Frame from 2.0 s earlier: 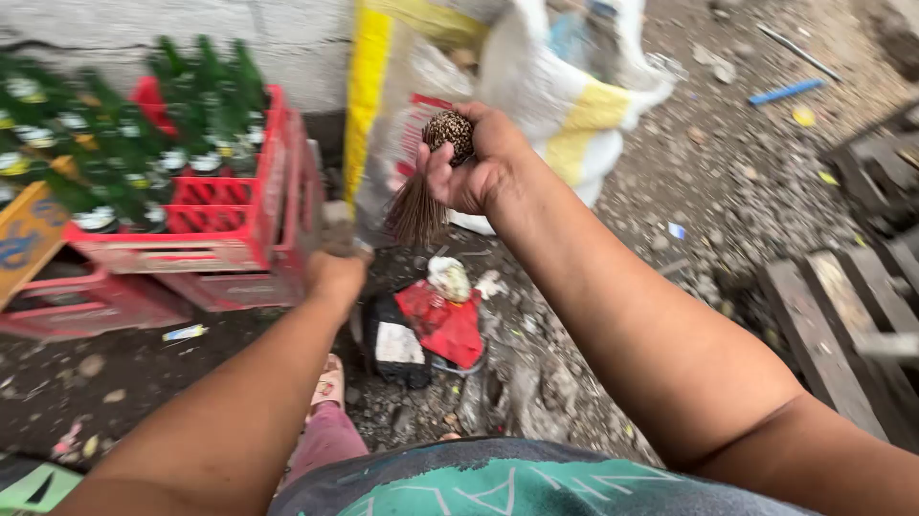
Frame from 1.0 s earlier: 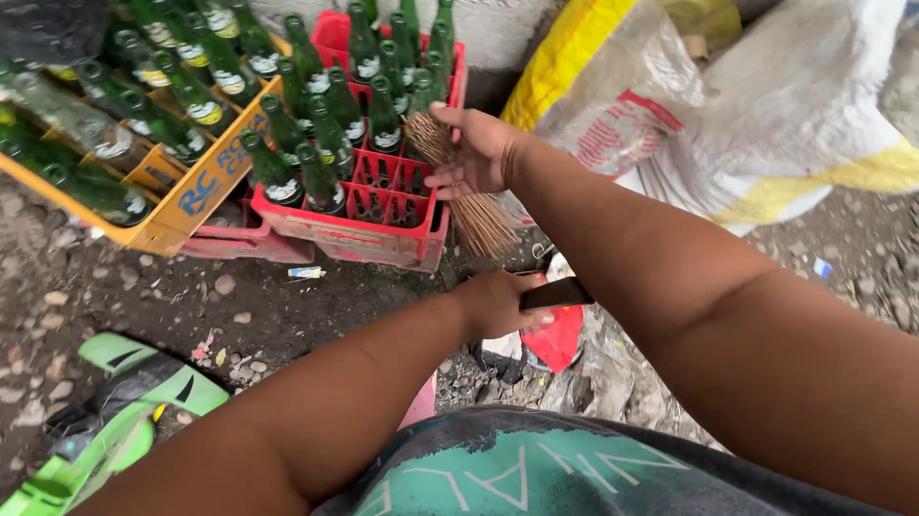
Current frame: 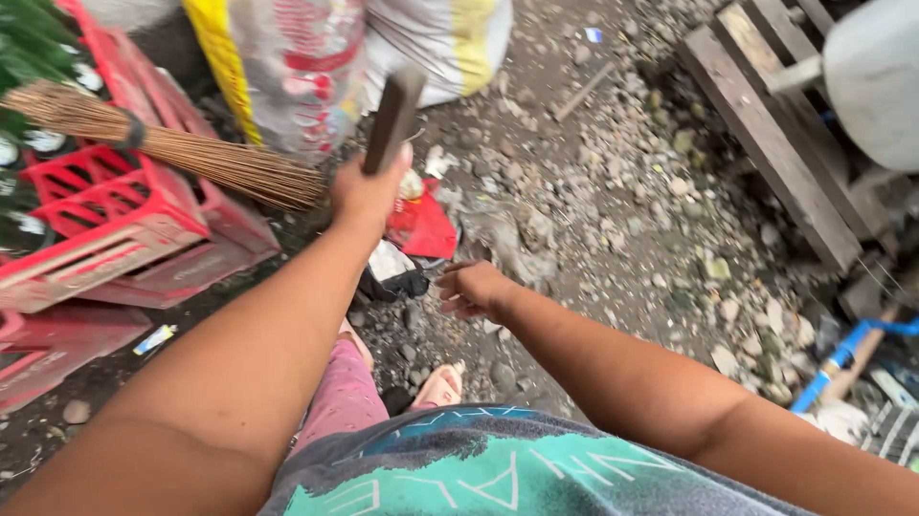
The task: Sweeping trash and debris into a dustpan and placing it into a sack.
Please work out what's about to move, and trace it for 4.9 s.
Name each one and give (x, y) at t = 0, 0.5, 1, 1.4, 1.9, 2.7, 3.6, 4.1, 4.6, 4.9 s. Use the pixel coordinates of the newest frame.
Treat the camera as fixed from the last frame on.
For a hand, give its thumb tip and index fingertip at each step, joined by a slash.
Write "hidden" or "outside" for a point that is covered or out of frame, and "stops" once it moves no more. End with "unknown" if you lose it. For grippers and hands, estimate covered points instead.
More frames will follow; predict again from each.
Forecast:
long-handled dustpan: (366, 236) (497, 244) (661, 200) (623, 147) outside outside outside outside outside outside
black plastic bag with white label: (391, 272) (504, 252) (613, 197) (552, 123) outside outside outside outside outside outside
white sack with yellow stripe: (438, 43) (438, 43) (438, 43) outside outside outside outside outside outside outside
left hand: (409, 154)/(393, 164) (611, 2)/(584, 9) outside outside outside outside outside outside outside outside
right hand: (446, 279)/(441, 275) (439, 273)/(476, 218) (626, 129)/(639, 125) (760, 12)/(754, 34) outside outside outside outside unknown

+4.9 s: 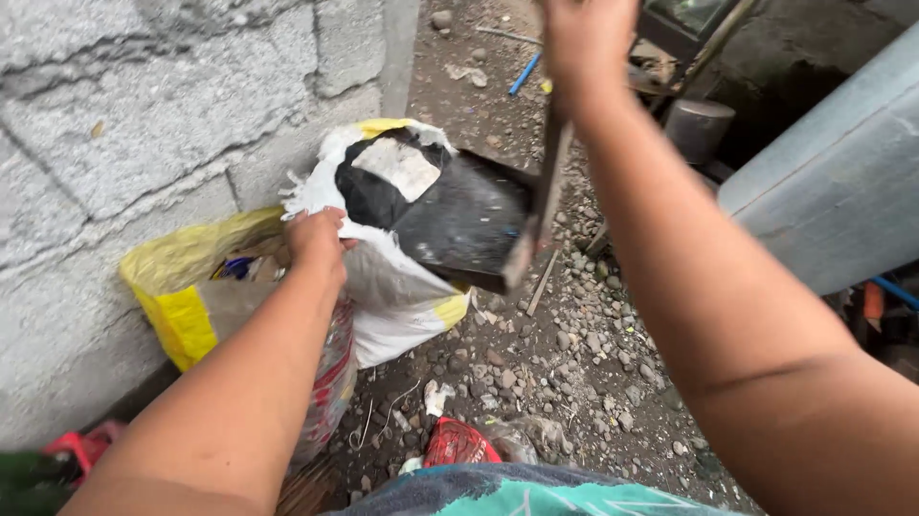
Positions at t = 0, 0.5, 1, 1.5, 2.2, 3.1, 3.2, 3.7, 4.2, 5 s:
stick broom: (306, 490) (306, 490) (306, 490) (306, 490) (306, 490) outside outside outside outside outside
long-handled dustpan: (481, 222) (423, 229) (510, 261) outside outside outside outside outside outside outside
red plastic packet: (459, 444) (459, 444) (459, 444) (459, 444) (459, 444) (459, 444) (459, 444) (459, 444) (459, 444) (466, 478)
white sack with yellow stripe: (391, 251) (388, 251) (379, 240) (421, 313) stops
left hand: (338, 213)/(326, 207) (333, 225)/(327, 224) (368, 269)/(333, 239) (505, 431)/(479, 393) outside outside outside (394, 508)/(366, 511) outside outside/(472, 510)
right hand: outside/(541, 16) (434, 81)/(451, 104) (624, 79)/(633, 110) (627, 350)/(629, 366) outside outside outside outside outside outside

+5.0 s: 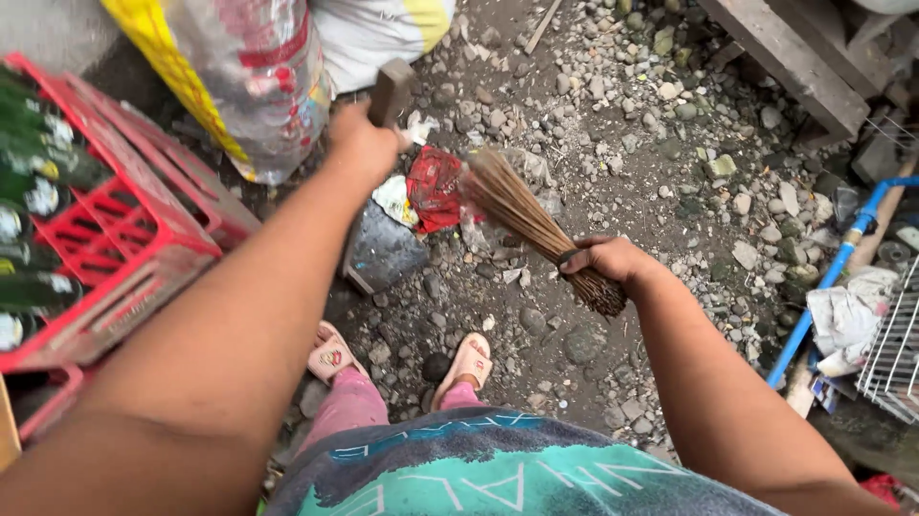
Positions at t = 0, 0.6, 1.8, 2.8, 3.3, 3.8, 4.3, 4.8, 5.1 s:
stick broom: (540, 229) (514, 204) (628, 245) (516, 172) (441, 157) (543, 100) (617, 188) (563, 148) (547, 146)
long-handled dustpan: (381, 241) (407, 219) (484, 119) (468, 105) (415, 86) (433, 92) (495, 114) (463, 118) (456, 119)
red plastic packet: (435, 189) (437, 187) (495, 156) (495, 156) (495, 156) (495, 156) (500, 122) (452, 4) (452, 4)
dirty clear plastic bag: (517, 186) (517, 186) (545, 196) (534, 157) (459, 161) (453, 165) (500, 187) (484, 200) (475, 199)
left hand: (410, 140)/(392, 118) (448, 110)/(443, 100) (599, 24)/(596, 6) (588, 17)/(586, 5) (518, 7)/outside outside (571, 31)/(556, 26) (523, 55)/(514, 52) (506, 46)/(502, 39)
right hand: (566, 269)/(567, 251) (521, 234)/(525, 236) (624, 269)/(620, 274) (504, 180)/(509, 188) (430, 172)/(435, 173) (567, 84)/(551, 109) (640, 186)/(628, 201) (565, 137)/(558, 146) (552, 134)/(545, 142)

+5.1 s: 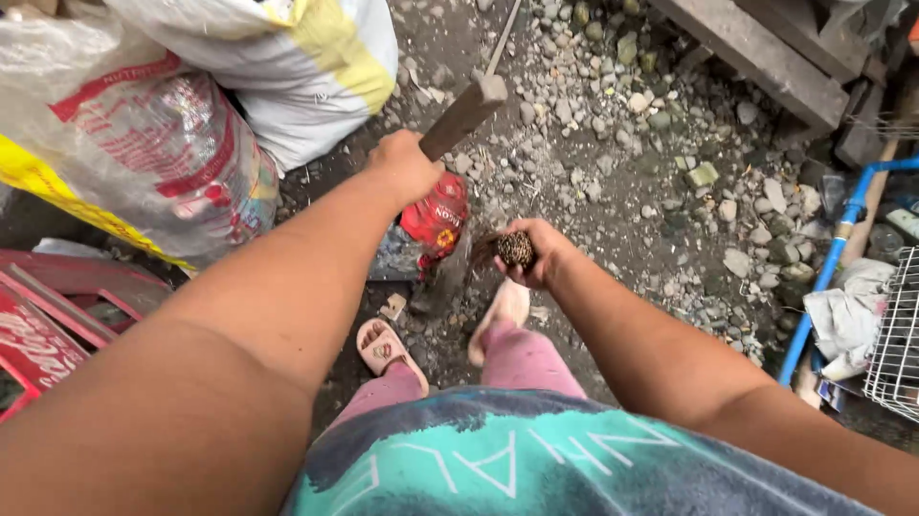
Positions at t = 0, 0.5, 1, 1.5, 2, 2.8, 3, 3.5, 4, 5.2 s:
stick broom: (503, 249) (378, 247) (345, 201) (530, 217) (481, 262) (348, 257) (311, 263) (323, 218) (475, 152) (359, 315)
long-handled dustpan: (395, 251) (333, 249) (286, 241) (331, 231) (357, 233) (292, 246) (293, 231) (290, 191) (304, 224) (298, 231)
red plastic packet: (438, 218) (438, 218) (438, 218) (438, 218) (438, 218) (438, 218) (438, 218) (438, 218) (438, 218) (346, 242)
dirty clear plastic bag: (448, 275) (448, 275) (448, 275) (448, 275) (438, 265) (384, 193) (384, 186) (410, 234) (432, 275) (432, 275)
left hand: (438, 167)/(433, 152) (374, 171)/(367, 168) (307, 169)/(306, 169) (334, 143)/(333, 132) (389, 145)/(393, 134) (328, 158)/(322, 148) (337, 161)/(328, 153) (312, 152)/(300, 147) (310, 134)/(306, 126) (306, 171)/(299, 168)
right hand: (506, 234)/(501, 239) (369, 223)/(368, 234) (377, 168)/(371, 190) (615, 208)/(575, 232) (500, 264)/(498, 271) (346, 250)/(350, 261) (302, 252)/(309, 263) (353, 193)/(350, 213) (509, 178)/(498, 168) (426, 384)/(413, 331)

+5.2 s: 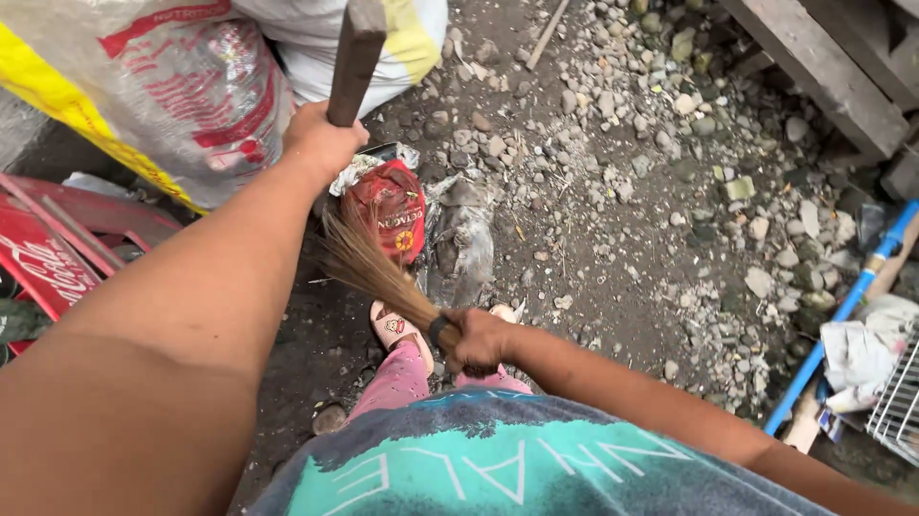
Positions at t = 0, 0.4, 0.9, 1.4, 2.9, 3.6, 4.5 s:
stick broom: (395, 287) (501, 215) (465, 264) (439, 251) (156, 250) (266, 243) (266, 243)
long-handled dustpan: (345, 193) (339, 216) (336, 258) (295, 378) (218, 507) (335, 403) (591, 215)
red plastic packet: (388, 211) (383, 215) (379, 230) (340, 309) (320, 386) (414, 286) (598, 67)
crumpled white wrapper: (356, 171) (356, 171) (326, 229) (264, 407) outside hidden (529, 178)
left hand: (360, 133)/(352, 128) (332, 133)/(320, 135) (313, 170)/(293, 186) (221, 350)/(216, 358) (176, 459)/(182, 448) (289, 350)/(292, 346) unknown
right hand: (455, 364)/(443, 309) (593, 294)/(559, 244) (497, 327)/(491, 287) (484, 319)/(471, 295) (77, 347)/(80, 367) (316, 408)/(307, 353) (574, 35)/(588, 41)

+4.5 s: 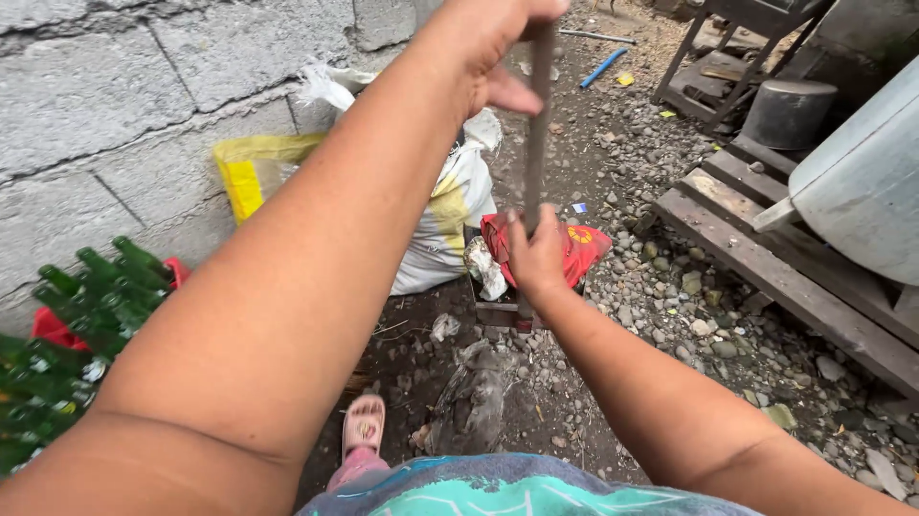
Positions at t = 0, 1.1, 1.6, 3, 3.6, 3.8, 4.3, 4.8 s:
stick broom: (326, 363) (326, 363) (326, 363) (326, 363) (326, 363) (326, 363) (272, 378) (297, 349)
long-handled dustpan: (514, 287) (406, 103) (372, 103) (450, 115) (465, 298) (440, 347) (364, 369) (333, 364)
red plastic packet: (563, 251) (426, 134) (395, 113) (385, 131) (385, 131) (385, 131) hidden hidden
crumpled white wrapper: (484, 267) (416, 169) (379, 146) (407, 121) (407, 121) hidden hidden hidden
white sack with yellow stripe: (438, 201) (386, 176) (391, 167) (388, 162) (391, 235) stops
left hand: (555, 11)/(550, 22) (336, 157)/(330, 150) (329, 145)/(340, 146) (329, 113)/(327, 112) (356, 209)/(360, 206) (397, 277)/(399, 262) (258, 367)/(252, 328) (229, 308)/(229, 299)
right hand: (512, 209)/(525, 216) outside/(449, 10) outside outside/(512, 5) (534, 158)/(543, 176) (471, 220)/(477, 237) (382, 288)/(395, 309) (323, 350)/(345, 355)

